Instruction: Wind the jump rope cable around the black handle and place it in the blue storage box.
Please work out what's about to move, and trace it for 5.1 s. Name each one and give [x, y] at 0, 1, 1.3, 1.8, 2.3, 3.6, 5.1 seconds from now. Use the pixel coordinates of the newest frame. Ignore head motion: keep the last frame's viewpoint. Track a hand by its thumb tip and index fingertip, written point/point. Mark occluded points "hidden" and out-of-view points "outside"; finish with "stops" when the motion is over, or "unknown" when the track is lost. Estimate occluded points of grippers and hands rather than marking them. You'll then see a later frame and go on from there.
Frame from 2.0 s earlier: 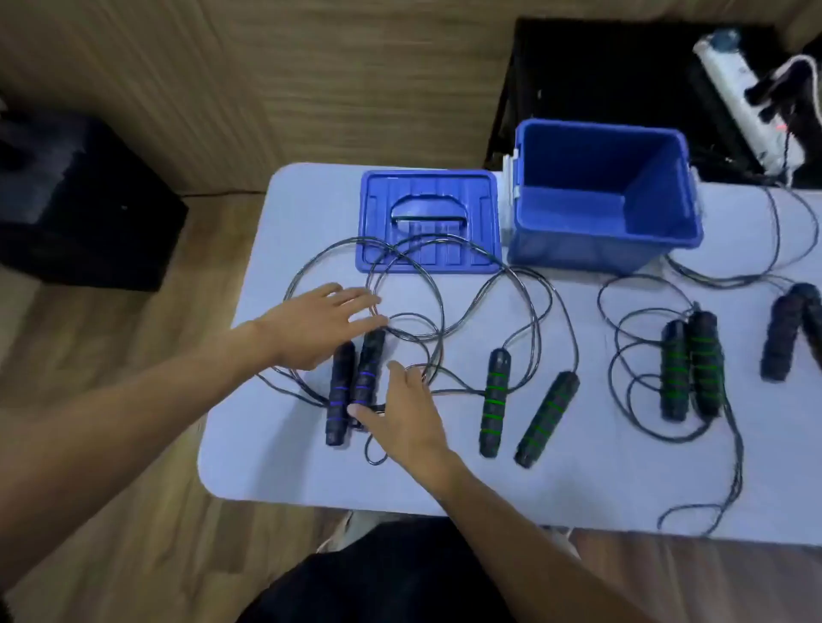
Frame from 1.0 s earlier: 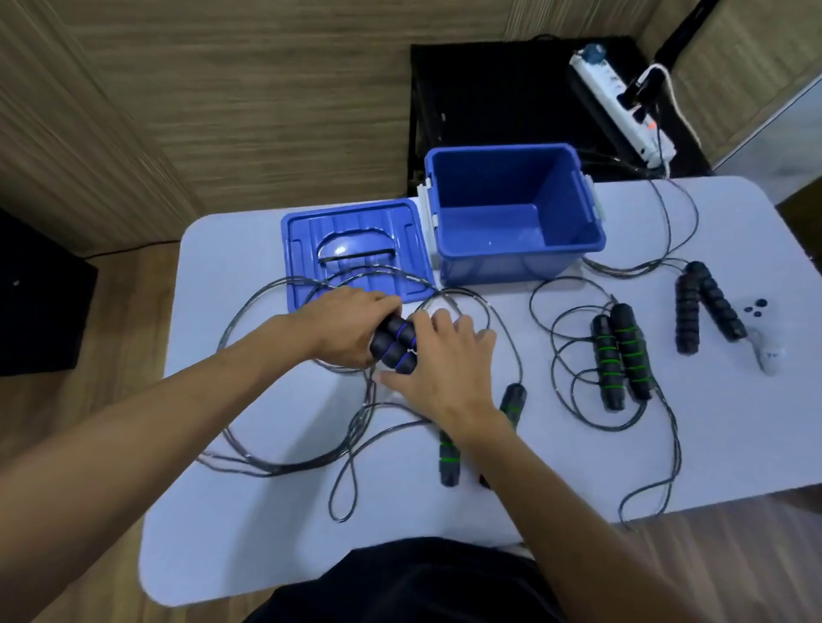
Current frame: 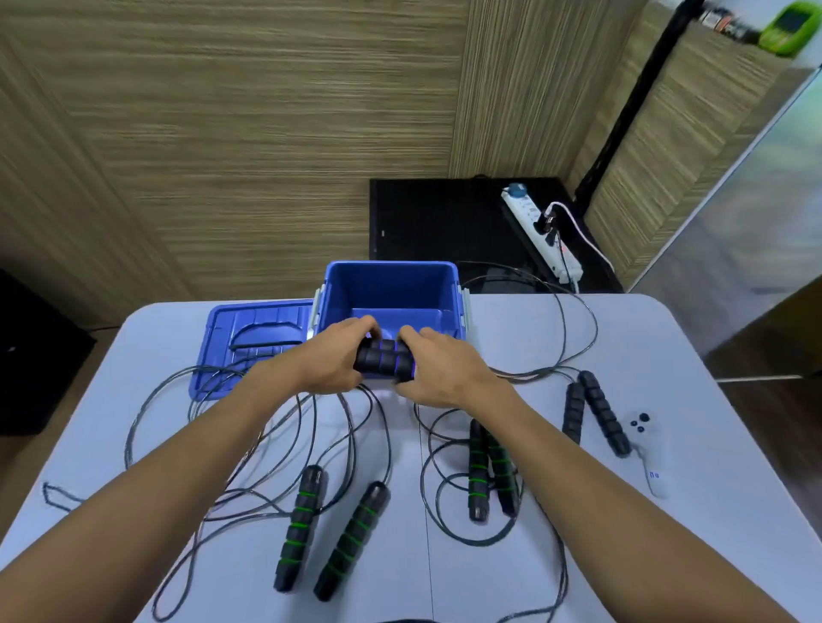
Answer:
jump rope with black blue-striped handles: [385, 358] [358, 351] [380, 316] [388, 301] [378, 309] [377, 342] [376, 390]
left hand: [361, 374]/[377, 345] [337, 367]/[343, 341] [319, 345]/[319, 352] [372, 369]/[373, 370] [405, 372]/[402, 385] [382, 363]/[390, 349] [380, 393]/[381, 386]
right hand: [396, 386]/[403, 348] [391, 366]/[386, 354] [407, 339]/[411, 333] [365, 327]/[411, 332] [391, 344]/[402, 334] [401, 344]/[401, 307] [392, 411]/[386, 376]

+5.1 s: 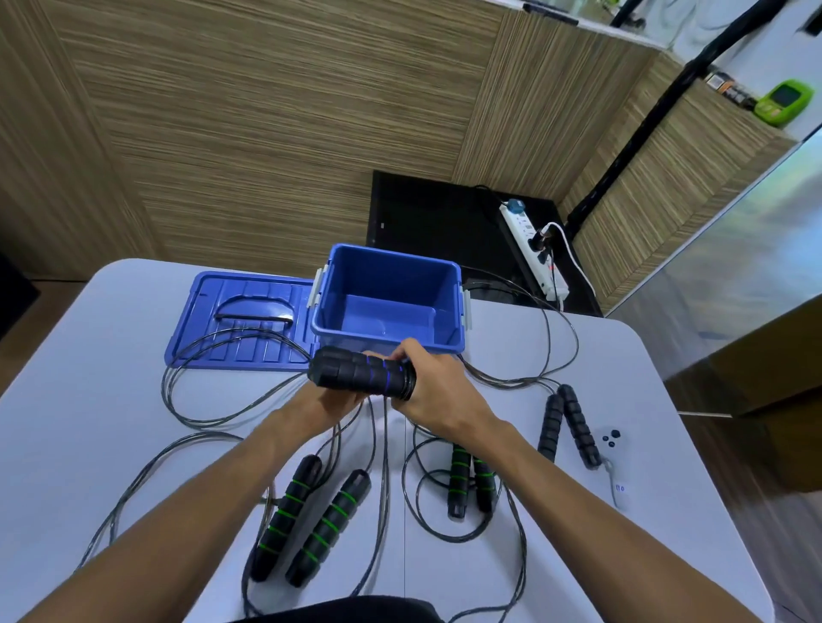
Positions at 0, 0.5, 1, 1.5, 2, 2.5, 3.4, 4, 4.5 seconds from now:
jump rope with black blue-striped handles: [383, 376] [373, 404] [387, 347] [395, 357] [389, 367] [388, 364] [362, 427] [369, 422] [392, 367]
left hand: [382, 380]/[382, 373] [380, 355]/[373, 351] [389, 359]/[412, 332] [401, 364]/[409, 387] [395, 377]/[387, 403] [389, 396]/[390, 430] [358, 382]/[346, 389] [377, 374]/[369, 383] [385, 387]/[401, 352]
right hand: [395, 399]/[393, 363] [354, 429]/[391, 386] [398, 363]/[399, 333] [396, 370]/[418, 355] [400, 380]/[413, 370] [390, 392]/[401, 370] [348, 467]/[370, 404] [352, 449]/[384, 397] [389, 377]/[399, 364]

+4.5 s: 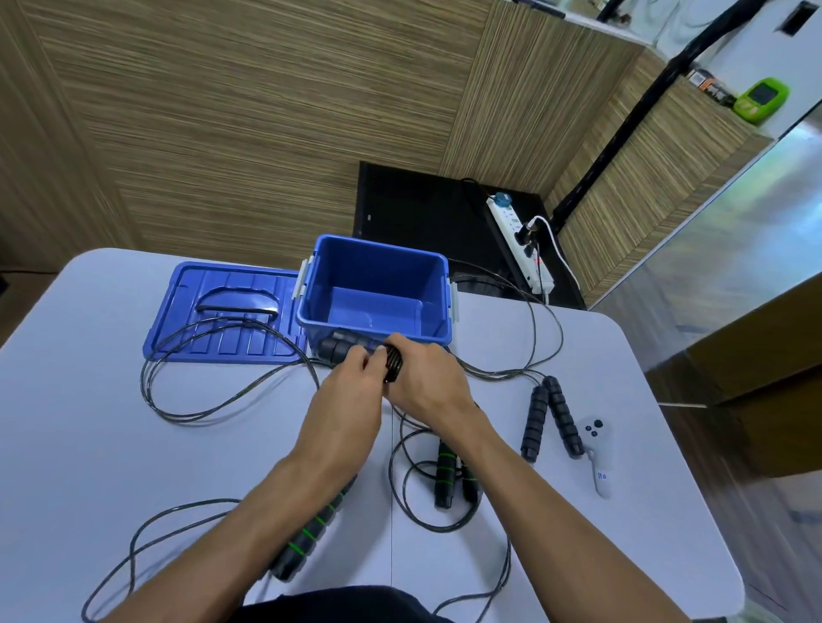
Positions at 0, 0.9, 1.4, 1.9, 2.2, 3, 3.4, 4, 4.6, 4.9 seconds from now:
jump rope with black blue-striped handles: [379, 358] [397, 363] [385, 360] [361, 421] [359, 418] [409, 367] [402, 375] [374, 413] [385, 391] [403, 363]
left hand: [372, 378]/[388, 343] [392, 376]/[406, 402] [373, 400]/[368, 416] [350, 376]/[343, 384] [355, 370]/[340, 369] [389, 382]/[381, 421] [380, 395]/[372, 431] [334, 403]/[321, 413] [387, 359]/[375, 368] [383, 372]/[391, 376]
right hand: [376, 369]/[387, 355] [391, 383]/[413, 364] [375, 397]/[396, 369] [352, 453]/[371, 406] [342, 442]/[369, 390] [391, 379]/[415, 364] [384, 394]/[408, 389] [350, 448]/[372, 409] [369, 408]/[396, 376] [382, 378]/[415, 357]

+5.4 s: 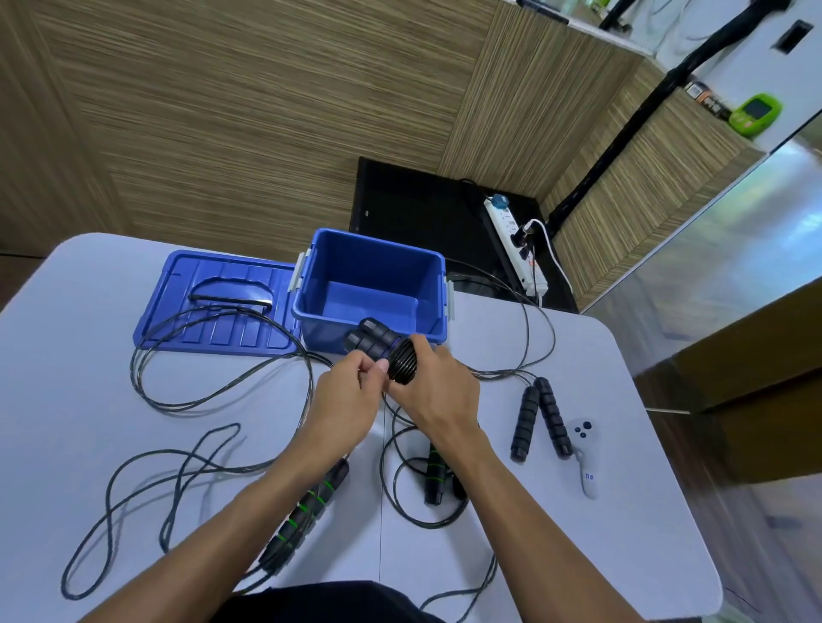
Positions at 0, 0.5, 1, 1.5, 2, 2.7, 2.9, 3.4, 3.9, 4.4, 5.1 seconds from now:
jump rope with black blue-striped handles: [397, 356] [395, 363] [399, 364] [395, 358] [390, 350] [365, 372] [387, 353] [390, 333] [394, 338] [407, 335] [401, 337]
left hand: [382, 356]/[380, 380] [384, 359]/[376, 401] [386, 366]/[368, 408] [375, 366]/[346, 408] [359, 362]/[348, 391] [395, 323]/[363, 331] [383, 318]/[375, 322] [379, 320]/[368, 315] [371, 341]/[367, 364] [367, 344]/[363, 378] [362, 348]/[341, 382]
right hand: [377, 368]/[411, 350] [376, 374]/[410, 360] [379, 376]/[412, 365] [372, 379]/[391, 363] [361, 369]/[380, 358] [351, 389]/[380, 355] [363, 367]/[398, 343] [363, 348]/[408, 327] [374, 345]/[402, 315] [384, 343]/[414, 328] [374, 353]/[398, 324]

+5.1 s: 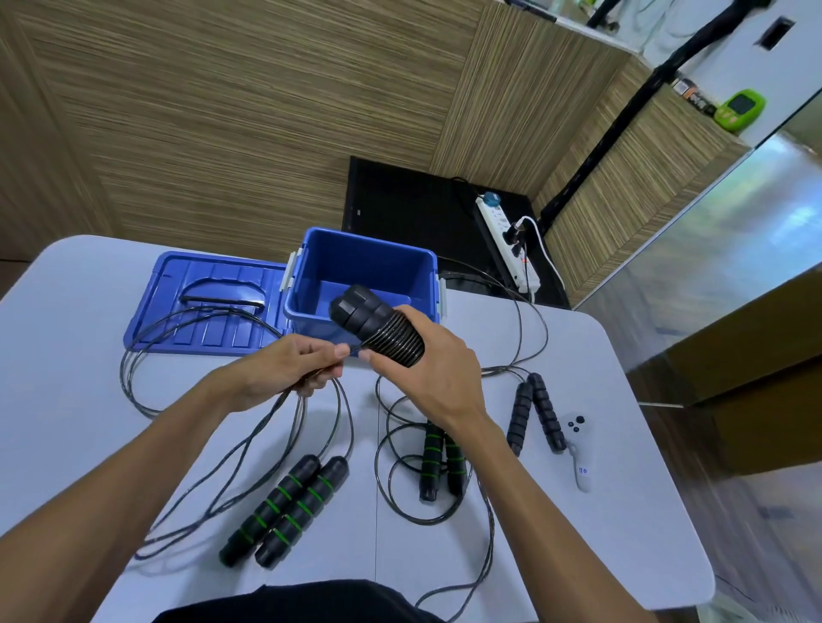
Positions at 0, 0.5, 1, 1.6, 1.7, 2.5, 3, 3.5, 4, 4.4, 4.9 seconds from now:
jump rope with black blue-striped handles: [392, 334] [369, 385] [338, 411] [352, 367] [351, 370] [368, 347] [378, 349] [384, 345] [380, 352] [382, 343] [392, 349]
left hand: [353, 345]/[332, 379] [312, 393]/[313, 394] [344, 375]/[319, 369] [347, 335]/[333, 345] [347, 331]/[335, 346] [361, 335]/[353, 341] [339, 347]/[359, 321] [376, 316]/[365, 322] [382, 303]/[389, 337] [363, 331]/[366, 365] [361, 356]/[358, 374]
right hand: [365, 350]/[388, 321] [348, 415]/[354, 347] [333, 425]/[339, 367] [345, 386]/[372, 347] [346, 387]/[372, 348] [358, 360]/[381, 315] [371, 362]/[397, 319] [382, 358]/[407, 314] [370, 360]/[400, 318] [369, 358]/[401, 322] [372, 363]/[407, 334]

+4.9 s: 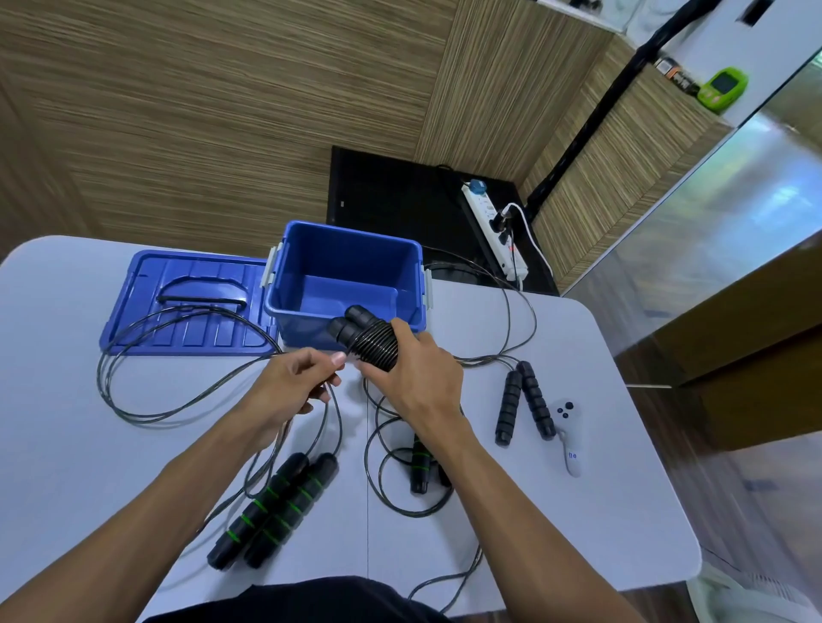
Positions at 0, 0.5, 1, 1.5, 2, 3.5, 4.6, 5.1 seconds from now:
jump rope with black blue-striped handles: [376, 343] [382, 339] [390, 339] [384, 345] [386, 342] [336, 408] [348, 380] [360, 361]
left hand: [344, 352]/[343, 370] [343, 343]/[348, 373] [345, 351]/[354, 356] [347, 348]/[352, 376] [350, 339]/[354, 376] [276, 386]/[256, 384] [329, 364]/[326, 356] [321, 361]/[324, 379]
right hand: [356, 358]/[392, 327] [360, 353]/[394, 325] [373, 352]/[403, 333] [361, 356]/[393, 337] [360, 351]/[387, 341] [315, 439]/[313, 368] [332, 392]/[356, 340] [346, 374]/[373, 314]

